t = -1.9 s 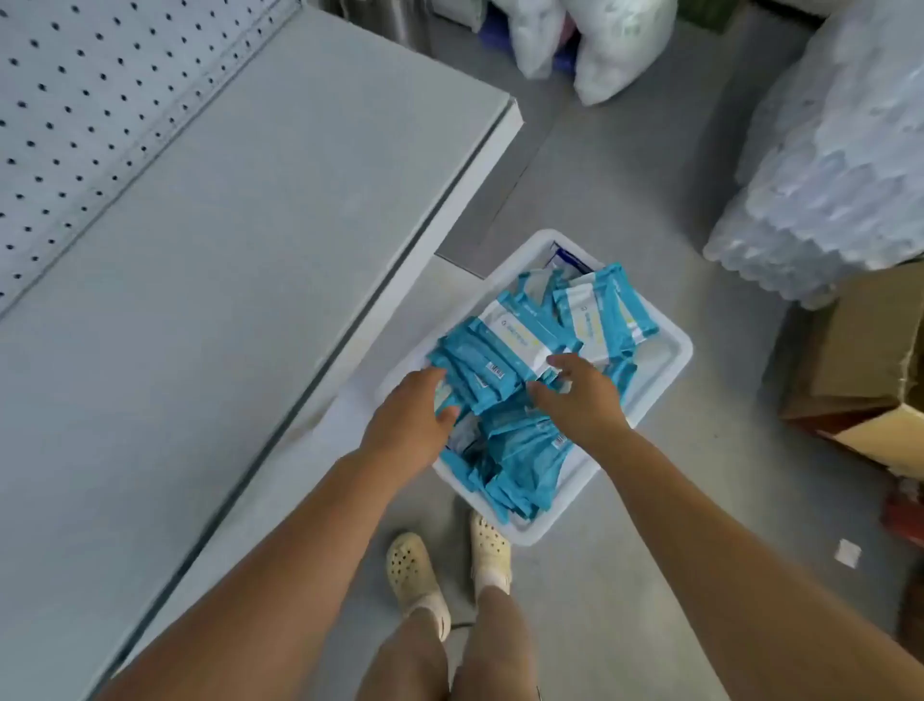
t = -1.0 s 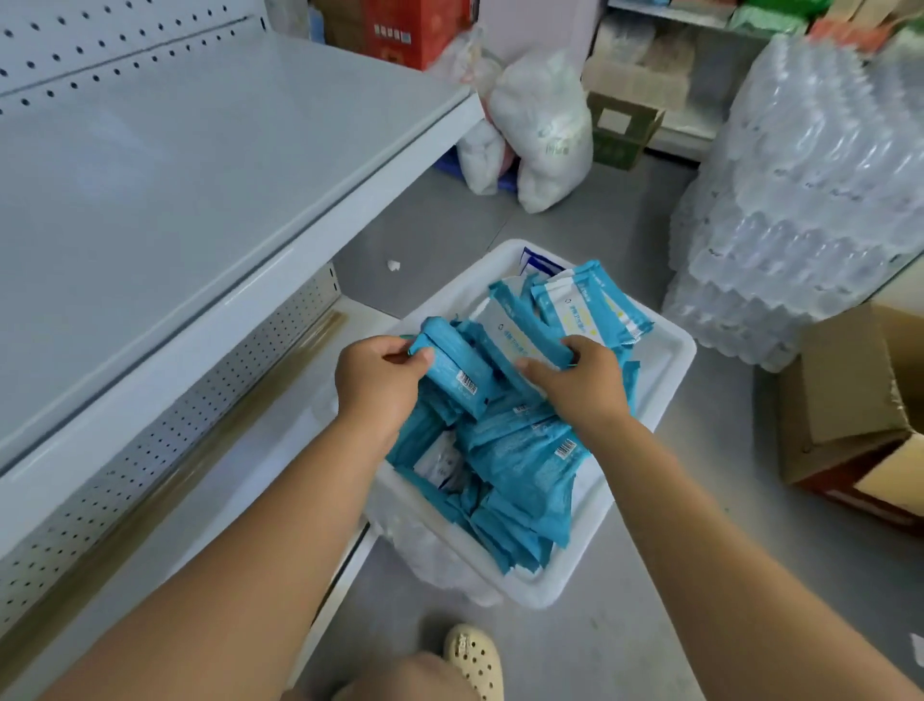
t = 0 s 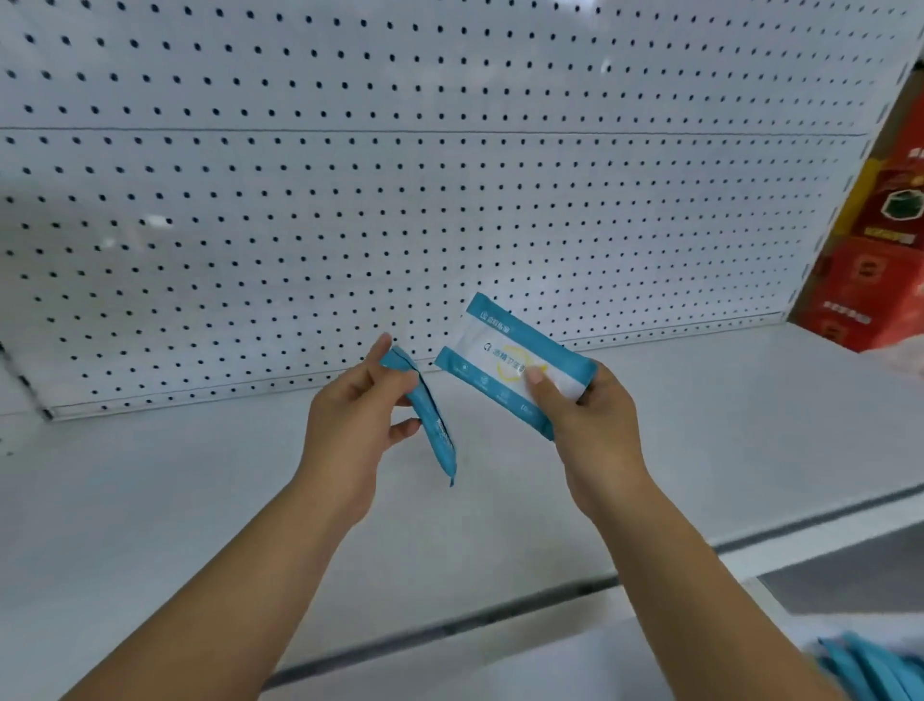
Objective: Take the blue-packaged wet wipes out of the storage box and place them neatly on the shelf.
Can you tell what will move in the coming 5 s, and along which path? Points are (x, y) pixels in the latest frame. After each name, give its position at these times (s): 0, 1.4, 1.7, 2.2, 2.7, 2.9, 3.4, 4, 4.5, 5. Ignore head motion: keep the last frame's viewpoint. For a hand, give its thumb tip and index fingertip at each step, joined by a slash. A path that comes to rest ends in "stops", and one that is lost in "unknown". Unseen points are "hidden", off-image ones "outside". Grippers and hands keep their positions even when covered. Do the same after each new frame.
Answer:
blue wet wipes pack: (426, 412) (269, 412) (272, 382) hidden hidden hidden hidden hidden hidden hidden
blue wet wipes pack: (514, 364) (346, 418) (288, 419) (126, 405) (108, 391) stops
left hand: (407, 376)/(412, 378) (260, 389)/(266, 386) (264, 410)/(247, 388) (53, 433)/(34, 451) (38, 432)/(47, 448) (47, 431)/(37, 438) (310, 452)/(311, 415) outside outside outside
right hand: (532, 365)/(544, 354) (366, 404)/(363, 395) (309, 407)/(346, 378) (158, 393)/(165, 369) (143, 386)/(171, 357) (167, 382)/(201, 369) (412, 454)/(440, 414) outside outside outside

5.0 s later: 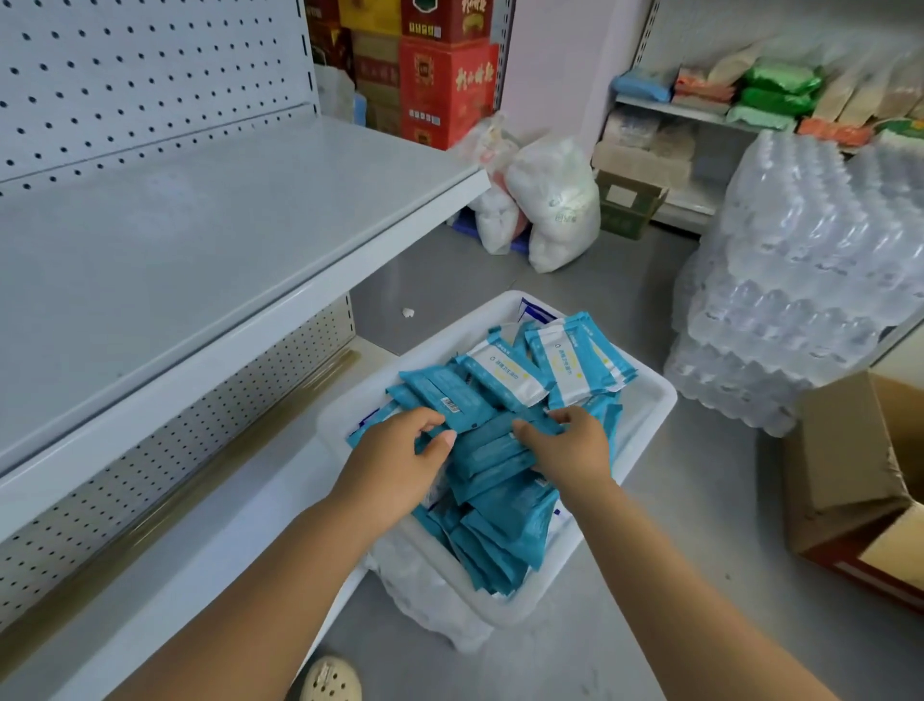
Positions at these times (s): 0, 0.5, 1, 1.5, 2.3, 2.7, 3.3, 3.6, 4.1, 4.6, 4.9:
blue wet wipes pack: (491, 465) (460, 399) (161, 284) outside hidden hidden hidden hidden hidden hidden hidden
blue wet wipes pack: (494, 439) (519, 395) (266, 238) outside hidden hidden outside hidden outside outside outside
left hand: (448, 432)/(445, 418) (488, 384)/(473, 386) (194, 229)/(166, 227) unknown
right hand: (512, 417)/(547, 417) (551, 385)/(567, 377) (337, 230)/(373, 229) outside unknown

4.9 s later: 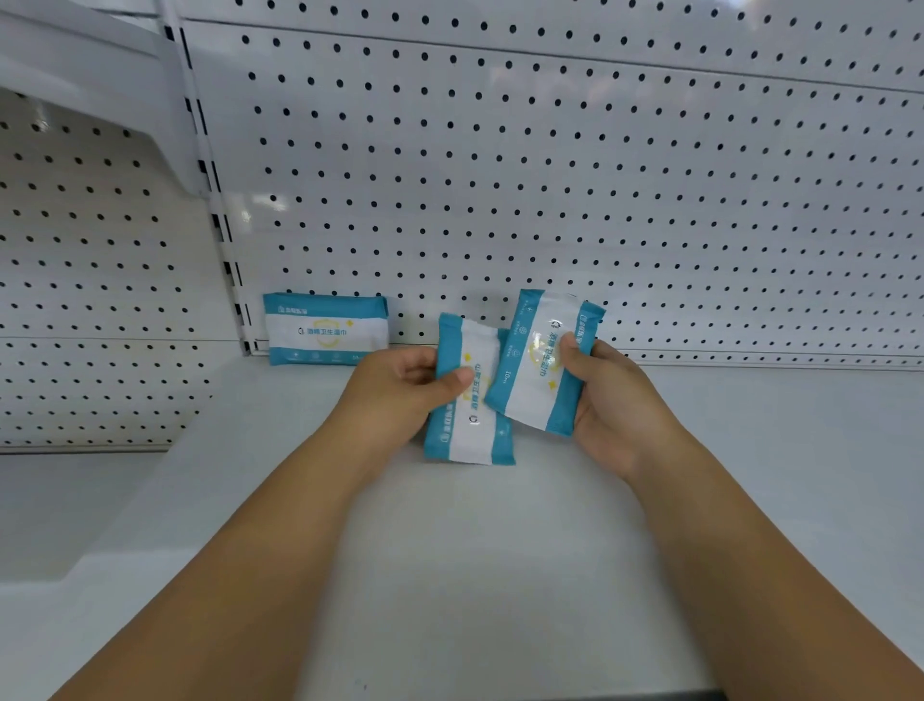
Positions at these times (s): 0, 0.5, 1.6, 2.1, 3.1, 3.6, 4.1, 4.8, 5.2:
blue wet wipes pack: (471, 392) (430, 383) (464, 357) hidden hidden hidden hidden hidden hidden
blue wet wipes pack: (546, 361) (541, 364) (449, 404) (328, 350) (329, 342) stops
left hand: (469, 371)/(470, 361) (432, 355)/(392, 323) (436, 394)/(423, 364) (304, 341)/(279, 316) (297, 351)/(274, 333) (512, 473)/(469, 402) outside outside outside
right hand: (557, 342)/(539, 340) (544, 370)/(532, 347) (484, 395)/(496, 371) (360, 369)/(386, 333) (364, 361)/(402, 324) (660, 541)/(653, 440) outside outside outside

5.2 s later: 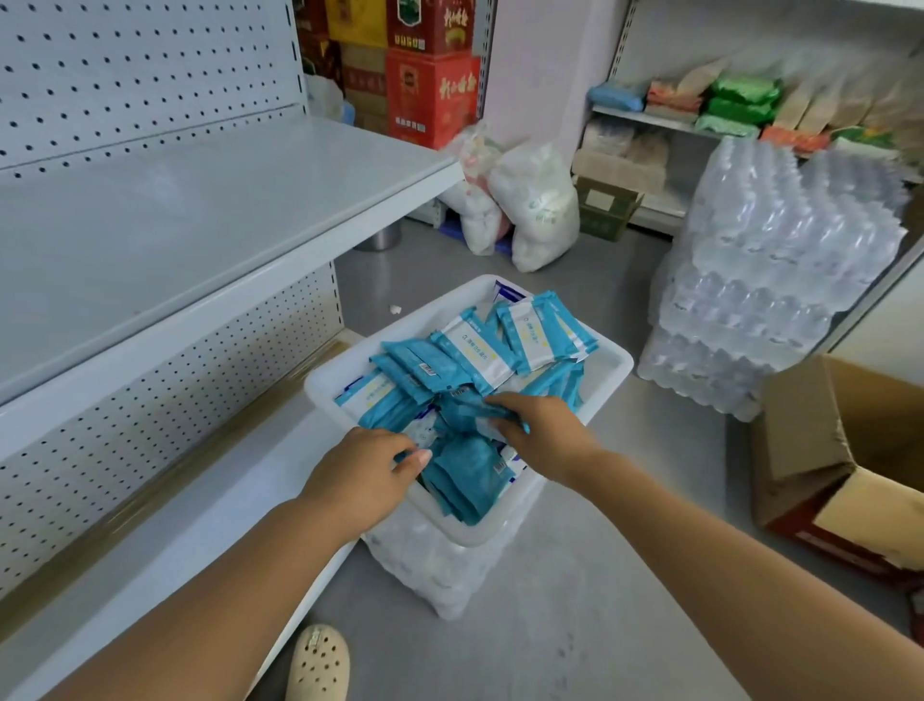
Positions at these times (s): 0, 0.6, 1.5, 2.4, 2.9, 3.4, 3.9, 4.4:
blue wet wipes pack: hidden (420, 423) outside outside hidden hidden hidden hidden
blue wet wipes pack: (481, 411) (422, 382) outside outside hidden hidden hidden hidden
left hand: (423, 449)/(412, 455) (405, 382)/(403, 377) outside outside unknown
right hand: (496, 419)/(486, 400) (465, 364)/(452, 366) outside outside outside outside unknown

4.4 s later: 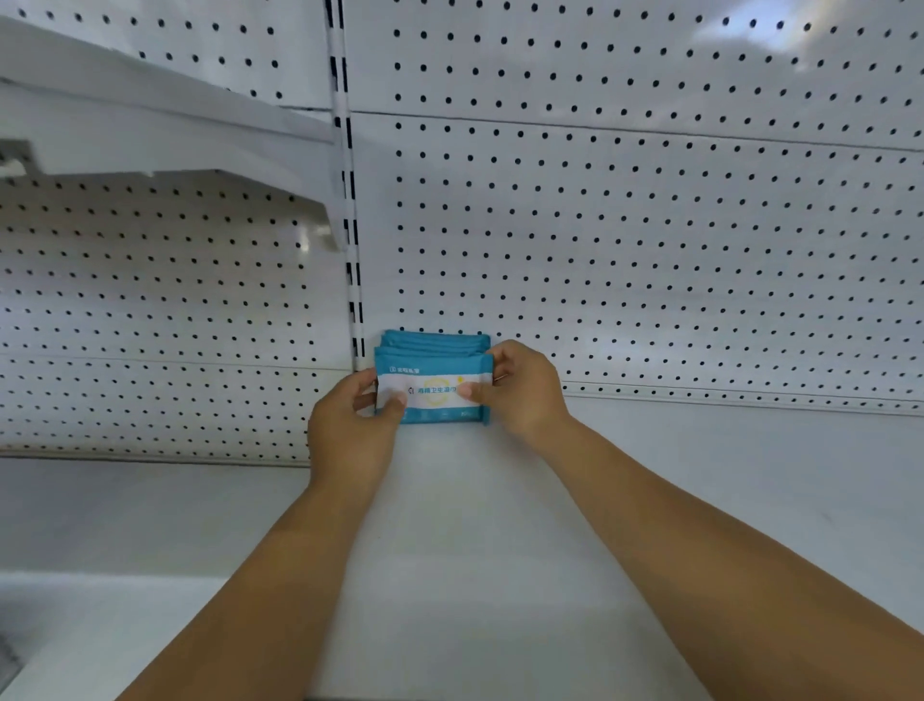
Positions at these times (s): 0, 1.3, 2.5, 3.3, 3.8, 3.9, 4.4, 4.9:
left hand: (397, 393)/(387, 372) (640, 516)/(601, 422) outside outside outside unknown
right hand: (462, 392)/(483, 375) (786, 546)/(770, 490) unknown

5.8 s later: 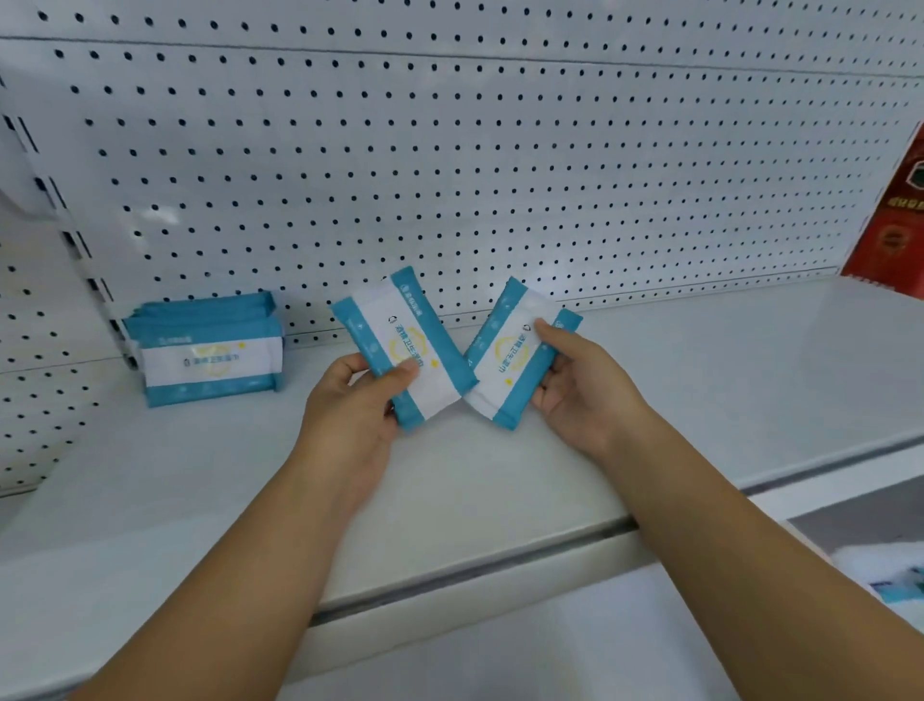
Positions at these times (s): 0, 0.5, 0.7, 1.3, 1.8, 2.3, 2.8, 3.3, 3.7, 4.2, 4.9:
blue wet wipes pack: (404, 347) (430, 357) (446, 366) (444, 368) (368, 406) (281, 420) (217, 386) (213, 369) (209, 368) (200, 369) (200, 369)
blue wet wipes pack: (517, 353) (505, 364) (511, 360) (485, 329) (339, 339) (280, 361) (255, 335) (208, 328) (199, 325) hidden hidden
left hand: (414, 369)/(396, 358) (436, 380)/(421, 350) (448, 387)/(433, 359) (445, 373)/(414, 338) (309, 363)/(309, 357) (254, 407)/(243, 391) (177, 399)/(131, 358) (164, 367)/(152, 346) (159, 369)/(150, 340) (202, 375)/(153, 331) (649, 477)/(615, 400)
right hand: (531, 328)/(521, 321) (525, 327)/(503, 333) (518, 343)/(502, 341) (482, 377)/(483, 331) (392, 371)/(385, 338) (320, 432)/(346, 360) (258, 371)/(272, 351) (266, 352)/(272, 345) (265, 351)/(264, 321) (314, 355)/(334, 303) (818, 488)/(798, 414)

